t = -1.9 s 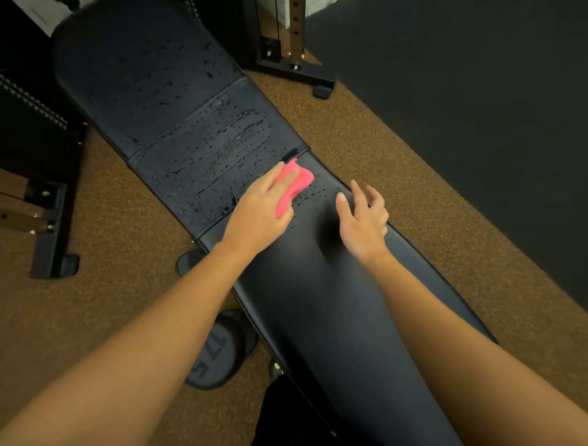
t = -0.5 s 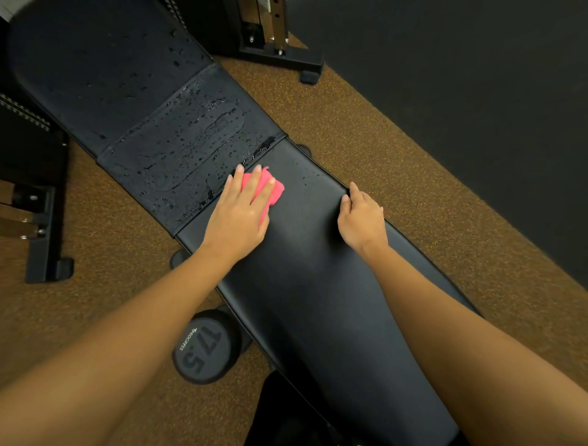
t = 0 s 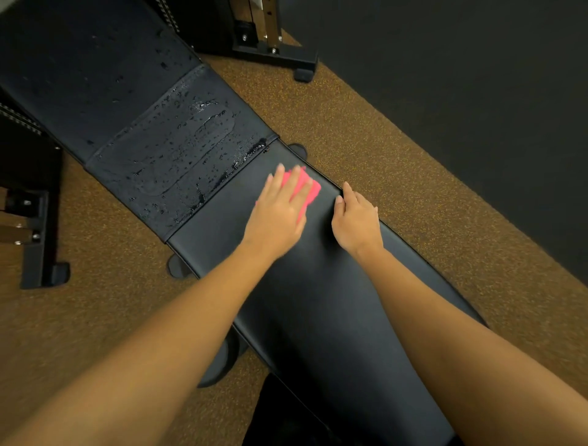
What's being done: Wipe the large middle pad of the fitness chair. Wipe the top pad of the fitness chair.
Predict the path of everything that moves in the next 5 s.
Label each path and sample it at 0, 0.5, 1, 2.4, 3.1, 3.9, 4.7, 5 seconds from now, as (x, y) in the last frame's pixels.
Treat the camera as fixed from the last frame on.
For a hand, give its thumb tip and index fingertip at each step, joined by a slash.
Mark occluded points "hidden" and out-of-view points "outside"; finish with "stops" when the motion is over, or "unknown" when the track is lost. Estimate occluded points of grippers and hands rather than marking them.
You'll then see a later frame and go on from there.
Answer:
pink cleaning cloth: (301, 189) (315, 187) (319, 192) (276, 229) (242, 232) (148, 203) (136, 184) (156, 204)
left hand: (297, 207)/(301, 183) (326, 199)/(327, 182) (338, 201)/(341, 174) (283, 220)/(270, 195) (198, 218)/(200, 194) (60, 152)/(57, 127) (109, 93)/(104, 68) (109, 94)/(104, 70)
right hand: (341, 196)/(347, 181) (340, 188)/(342, 181) (351, 174)/(336, 185) (358, 190)/(356, 181) (223, 219)/(229, 201) (132, 214)/(146, 178) (130, 200)/(125, 175) (158, 226)/(143, 197)

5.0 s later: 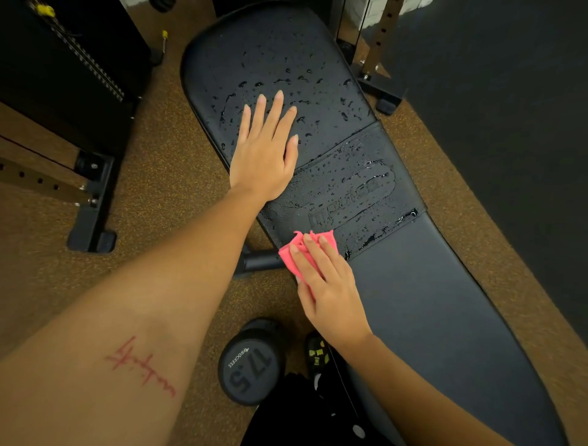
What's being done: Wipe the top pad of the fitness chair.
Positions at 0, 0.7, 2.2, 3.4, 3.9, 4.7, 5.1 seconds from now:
pink cleaning cloth: (307, 252) (315, 242) (350, 231) (374, 208) (397, 203) (384, 161) (366, 157)
right hand: (304, 273)/(297, 241) (309, 255)/(307, 229) (348, 249)/(341, 224) (366, 219)/(368, 192) (385, 212)/(394, 189) (384, 165)/(390, 146) (361, 170)/(363, 146)

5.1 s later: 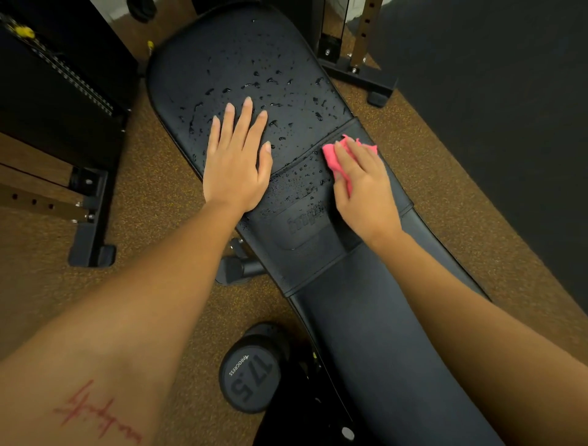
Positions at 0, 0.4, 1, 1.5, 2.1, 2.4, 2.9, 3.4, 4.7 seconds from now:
pink cleaning cloth: (345, 156) (333, 135) (345, 167) (312, 178) (284, 166) (309, 187) (317, 210) (282, 198) (271, 214)
left hand: (265, 141)/(259, 110) (266, 141)/(260, 112) (322, 136)/(317, 113) (329, 196)/(323, 155) (296, 187)/(288, 150) (316, 211)/(315, 175) (325, 235)/(325, 197) (296, 221)/(287, 184) (284, 235)/(273, 199)
right hand: (339, 171)/(340, 145) (333, 148)/(337, 122) (356, 155)/(351, 162) (387, 146)/(368, 148) (380, 166)/(390, 157) (380, 166)/(390, 156) (383, 162)/(388, 156) (383, 162)/(389, 156) (380, 166)/(390, 155)

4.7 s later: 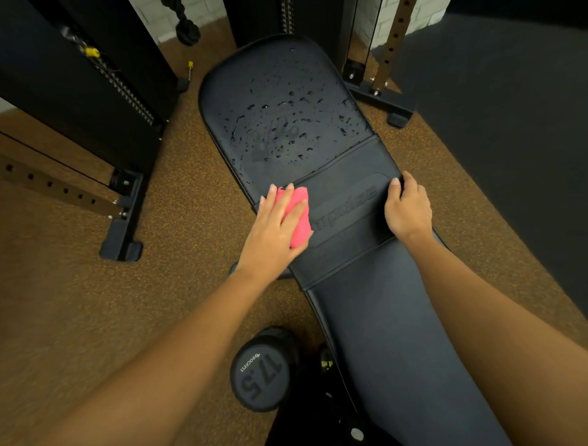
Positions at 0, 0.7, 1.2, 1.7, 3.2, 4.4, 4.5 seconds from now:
pink cleaning cloth: (295, 214) (288, 197) (247, 141) (244, 156) (310, 143) (347, 110) (344, 110)
left hand: (305, 234)/(298, 202) (298, 188)/(277, 164) (187, 155)/(192, 141) (190, 133)/(191, 126) (241, 152)/(211, 143) stops
right hand: (396, 178)/(406, 169) (311, 166)/(303, 161) (240, 159)/(241, 113) (240, 186)/(229, 148) (288, 160)/(299, 126) (338, 114)/(360, 85) (330, 120)/(353, 88)

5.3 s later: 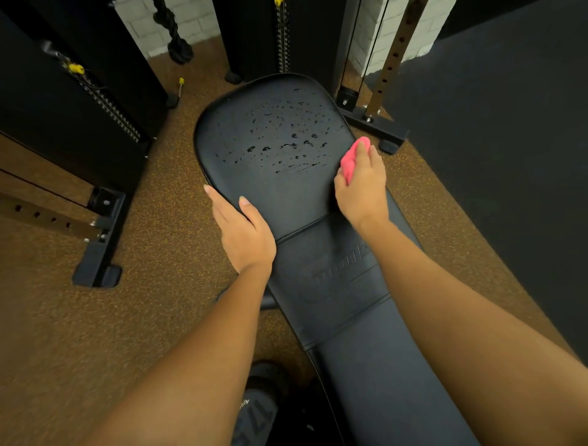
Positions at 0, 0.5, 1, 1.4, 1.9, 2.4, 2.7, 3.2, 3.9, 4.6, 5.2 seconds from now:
pink cleaning cloth: (354, 159) (356, 160) (359, 207) (355, 182) (255, 212) (262, 168) (334, 168) (313, 158) (286, 146) (255, 165) (250, 154)
left hand: (241, 198)/(204, 186) (242, 199)/(206, 185) (342, 180)/(309, 149) (371, 188)/(363, 144) (268, 234)/(266, 197) (278, 169)/(257, 134) (337, 191)/(343, 153) (318, 179)/(318, 141) (292, 168)/(291, 126) (272, 188)/(259, 144) (258, 181)/(254, 136)
right hand: (340, 170)/(367, 137) (342, 171)/(366, 139) (367, 178)/(347, 195) (404, 172)/(351, 181) (378, 185)/(382, 174) (366, 193)/(387, 180) (368, 195)/(387, 183) (368, 196)/(388, 181) (368, 196)/(388, 180) (296, 188)/(302, 162) (297, 190)/(301, 163)

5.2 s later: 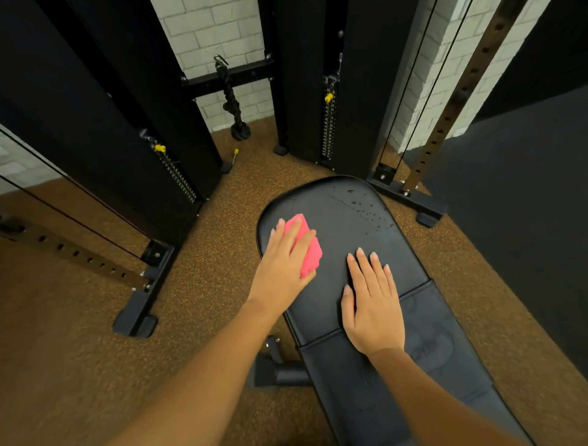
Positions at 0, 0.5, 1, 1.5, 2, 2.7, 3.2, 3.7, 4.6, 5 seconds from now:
pink cleaning cloth: (304, 245) (312, 241) (296, 233) (291, 244) (302, 300) (314, 261) (365, 218) (335, 187) (339, 190) (351, 235)
left hand: (309, 270)/(309, 230) (320, 266)/(319, 224) (310, 250)/(299, 212) (306, 261)/(294, 223) (319, 326)/(307, 281) (316, 243)/(300, 230) (309, 218)/(289, 190) (307, 219)/(288, 191) (297, 213)/(280, 189) (303, 217)/(286, 196)
right hand: (348, 285)/(351, 256) (349, 286)/(351, 256) (350, 285)/(351, 256) (350, 286)/(352, 256) (351, 286)/(353, 256) (345, 247)/(336, 235) (352, 205)/(373, 183) (309, 196)/(321, 171) (322, 200)/(326, 175) (328, 250)/(340, 214)

